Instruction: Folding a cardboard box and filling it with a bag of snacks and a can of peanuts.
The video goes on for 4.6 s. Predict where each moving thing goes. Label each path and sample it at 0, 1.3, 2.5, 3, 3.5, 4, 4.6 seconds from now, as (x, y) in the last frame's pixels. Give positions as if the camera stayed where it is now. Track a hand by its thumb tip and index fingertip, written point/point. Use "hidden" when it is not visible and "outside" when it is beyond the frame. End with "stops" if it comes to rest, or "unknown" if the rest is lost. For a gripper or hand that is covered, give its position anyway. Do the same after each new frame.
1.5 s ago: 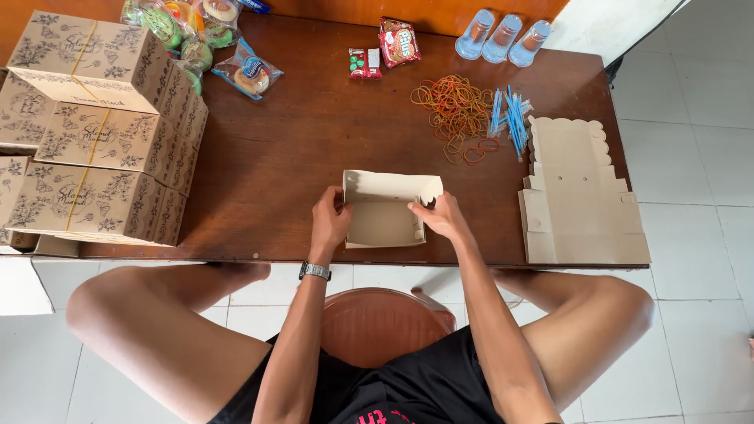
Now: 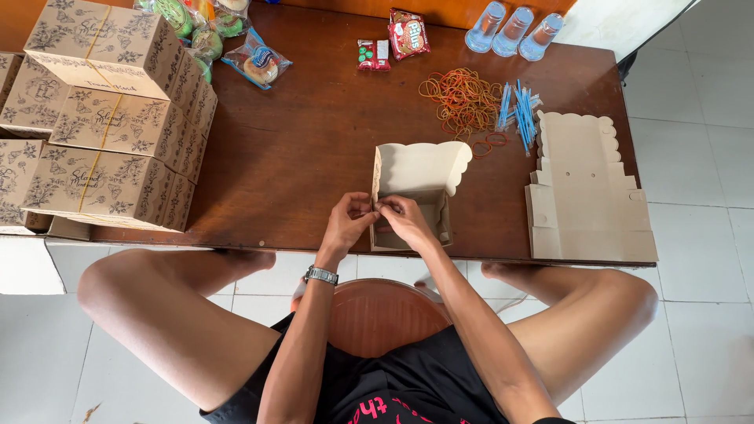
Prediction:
left hand: (378, 216)/(366, 197) (364, 208)/(362, 199) (368, 207)/(362, 199) (370, 207)/(363, 198) (369, 208)/(364, 199) (364, 203)/(362, 199) (380, 217)/(369, 200)

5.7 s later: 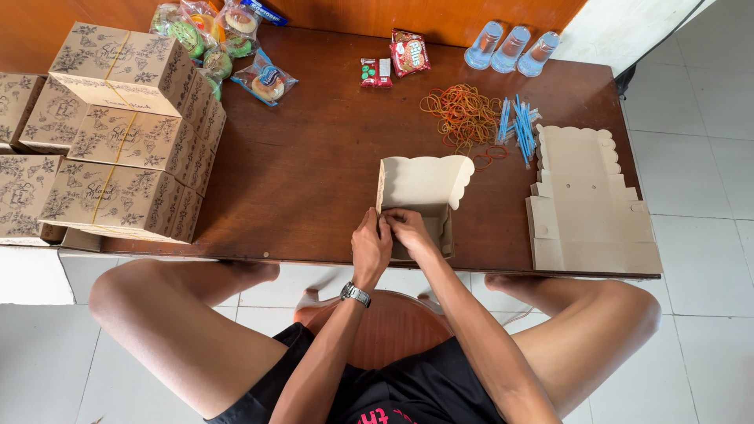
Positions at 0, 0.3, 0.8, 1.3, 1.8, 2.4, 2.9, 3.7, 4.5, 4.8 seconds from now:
left hand: (381, 219)/(374, 209) (382, 220)/(375, 206) (383, 224)/(371, 207) (380, 229)/(367, 208) (386, 224)/(364, 205) (431, 212)/(430, 215) (445, 211)/(438, 208) (446, 210)/(445, 209) (449, 215)/(444, 212) (450, 215)/(444, 212)
right hand: (383, 216)/(377, 216) (382, 218)/(380, 215) (384, 221)/(370, 214) (390, 226)/(369, 216) (439, 213)/(435, 208) (453, 219)/(454, 215) (457, 218)/(450, 215) (454, 211)/(455, 218) stops

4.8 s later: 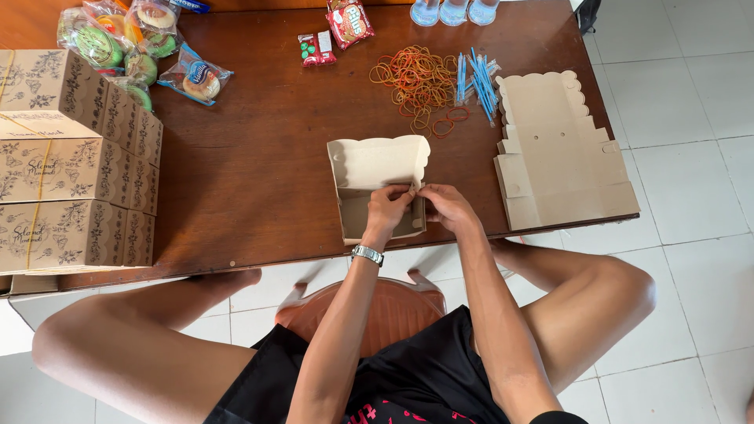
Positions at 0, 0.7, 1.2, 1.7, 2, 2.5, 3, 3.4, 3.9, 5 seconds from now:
left hand: (413, 193)/(409, 189) (415, 192)/(409, 190) (406, 195)/(407, 192) (410, 191)/(410, 191) (408, 193)/(408, 191) (405, 197)/(408, 193) (401, 195)/(405, 192) (399, 199)/(398, 195) (338, 206)/(320, 206) (339, 205)/(332, 204)

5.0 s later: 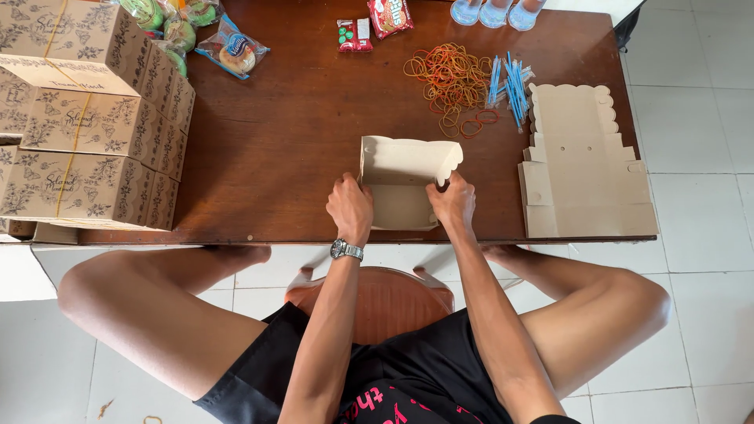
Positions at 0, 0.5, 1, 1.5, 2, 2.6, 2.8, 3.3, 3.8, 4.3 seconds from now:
left hand: (360, 189)/(354, 188) (361, 191)/(355, 190) (359, 214)/(355, 219) (356, 214)/(356, 215) (370, 175)/(350, 169) (353, 171)/(350, 165) (352, 172)/(352, 165) (354, 173)/(355, 146) (359, 180)/(365, 158) (364, 177)/(364, 161)
right hand: (435, 187)/(442, 192) (428, 186)/(438, 184) (428, 214)/(440, 218) (436, 215)/(439, 218) (431, 178)/(453, 151) (447, 164)/(461, 157) (452, 161)/(462, 161) (456, 163)/(472, 148) (443, 164)/(452, 155) (456, 165)/(453, 161)

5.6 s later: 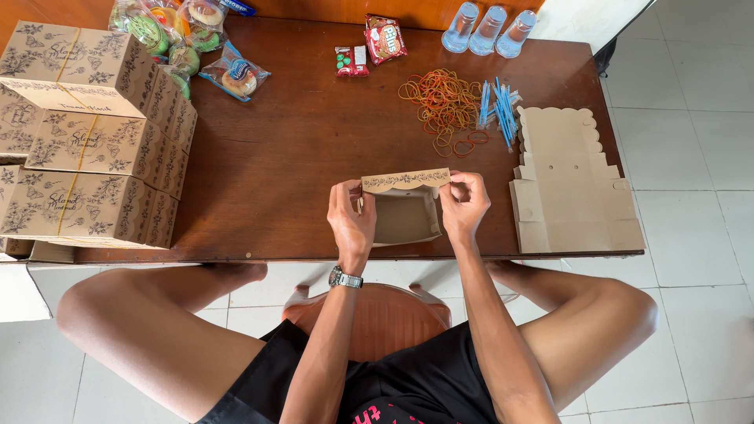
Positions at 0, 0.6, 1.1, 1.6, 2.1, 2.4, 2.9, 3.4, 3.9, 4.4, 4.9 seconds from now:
left hand: (361, 196)/(359, 183) (367, 196)/(360, 184) (366, 204)/(360, 186) (366, 200)/(368, 190) (361, 200)/(365, 193) (360, 199)/(365, 194) (358, 200)/(365, 197) (364, 198)/(365, 197) (365, 199)/(366, 198) (377, 203)/(370, 183) (378, 202)/(369, 184)
right hand: (447, 182)/(454, 181) (423, 188)/(439, 187) (371, 212)/(377, 203) (376, 195)/(380, 195) (377, 193)/(377, 195) (378, 194)/(377, 195) (378, 196)/(378, 197) (375, 201)/(377, 199) (372, 202)/(376, 197) (384, 196)/(385, 195) (385, 193)/(386, 192)

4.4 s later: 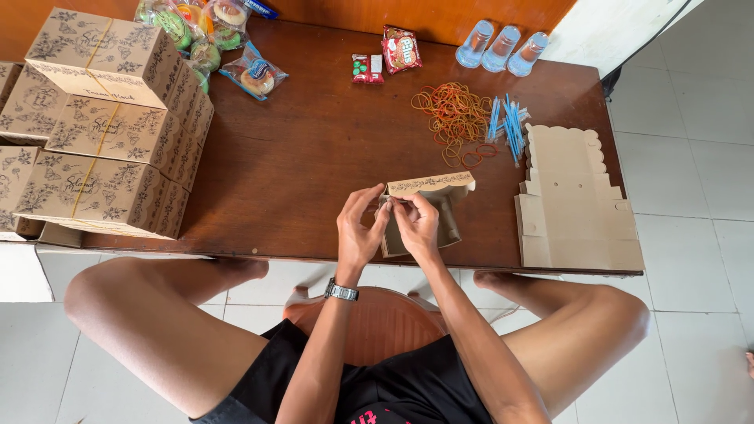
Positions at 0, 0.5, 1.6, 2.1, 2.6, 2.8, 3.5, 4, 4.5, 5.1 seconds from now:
brown cardboard box with scalloped lid: (424, 213) (424, 211) (425, 215) (421, 212) (398, 209) (376, 210) (372, 210) (369, 213) (352, 214) (352, 209)
left hand: (389, 205)/(383, 186) (390, 205)/(382, 187) (399, 220)/(384, 186) (386, 213)/(376, 183) (350, 197)/(349, 181) (332, 189)/(330, 174) (323, 186)/(325, 174) (412, 207)/(399, 193) (392, 201)/(397, 197) (391, 202)/(396, 200)
right hand: (394, 201)/(396, 199) (396, 197)/(397, 197) (395, 199)/(394, 193) (390, 204)/(382, 195) (377, 211)/(362, 195) (396, 209)/(391, 200) (415, 192)/(420, 184) (413, 194)/(417, 189) (403, 202)/(405, 191) (405, 200)/(402, 197)

